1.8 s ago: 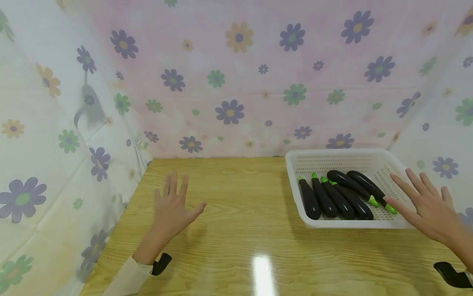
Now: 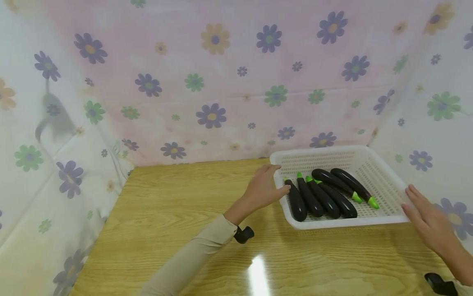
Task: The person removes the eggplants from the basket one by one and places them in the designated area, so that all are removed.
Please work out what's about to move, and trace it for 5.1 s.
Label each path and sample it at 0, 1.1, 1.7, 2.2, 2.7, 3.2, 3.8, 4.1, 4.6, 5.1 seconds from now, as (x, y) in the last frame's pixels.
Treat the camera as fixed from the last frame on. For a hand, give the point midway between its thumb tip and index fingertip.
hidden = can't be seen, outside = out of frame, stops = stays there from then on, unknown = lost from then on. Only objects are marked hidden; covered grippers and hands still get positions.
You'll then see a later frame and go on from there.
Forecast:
dark purple eggplant: (296, 201) (296, 201) (312, 206) (319, 200) (320, 187) (307, 183) (295, 180) (286, 178) (276, 177) (271, 176)
left hand: (290, 176) (304, 180) (318, 192) (329, 192) (326, 178) (312, 169) (296, 164) (288, 163) (278, 161) (272, 162)

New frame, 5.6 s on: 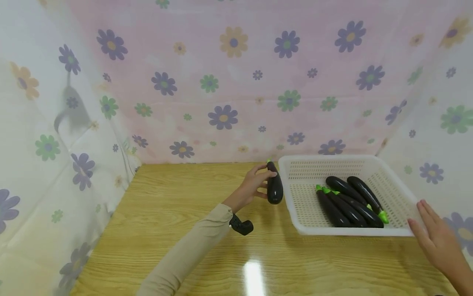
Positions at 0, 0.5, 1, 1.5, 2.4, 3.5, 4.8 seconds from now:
dark purple eggplant: (274, 183) (270, 186) (267, 190) (263, 193) (261, 196) (257, 199) (261, 201)
left hand: (277, 169) (272, 172) (267, 177) (263, 181) (265, 186) (259, 183) (292, 172)

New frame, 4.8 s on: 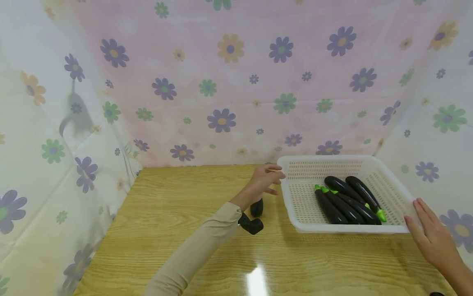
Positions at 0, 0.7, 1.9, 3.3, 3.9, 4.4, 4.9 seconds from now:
dark purple eggplant: (330, 209) (330, 209) (330, 209) (334, 211) (341, 212) (336, 205) (327, 197)
left hand: (289, 172) (307, 174) (326, 180) (330, 196) (338, 197) (339, 190) (330, 181)

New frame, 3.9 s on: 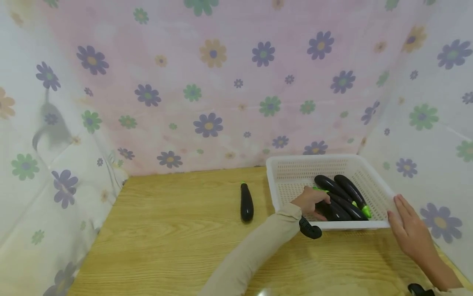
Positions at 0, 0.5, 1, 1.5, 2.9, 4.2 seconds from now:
dark purple eggplant: (327, 210) (323, 203) (313, 195) (308, 192) (284, 186) (255, 184)
left hand: (325, 195) (324, 189) (316, 180) (311, 176) (292, 170) (260, 170)

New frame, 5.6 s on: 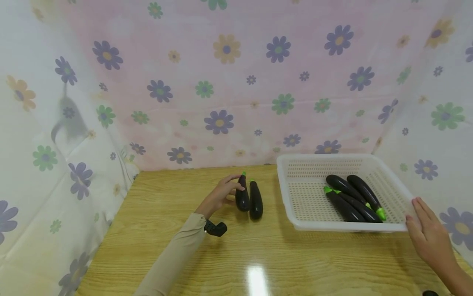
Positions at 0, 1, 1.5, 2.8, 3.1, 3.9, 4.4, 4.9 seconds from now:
left hand: (246, 181) (247, 188) (244, 187) (290, 170) (301, 172) (328, 181) (337, 185) (337, 190)

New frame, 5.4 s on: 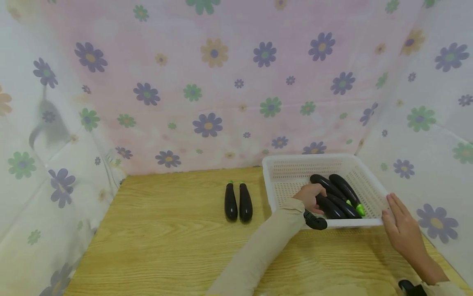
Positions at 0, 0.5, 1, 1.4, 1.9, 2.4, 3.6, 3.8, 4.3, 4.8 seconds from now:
dark purple eggplant: (330, 207) (336, 206) (334, 203) (331, 199) (324, 196) (316, 191) (290, 181) (285, 182) (274, 184) (267, 187)
left hand: (326, 193) (330, 194) (330, 187) (331, 184) (329, 181) (323, 177) (296, 166) (292, 167) (282, 169) (275, 171)

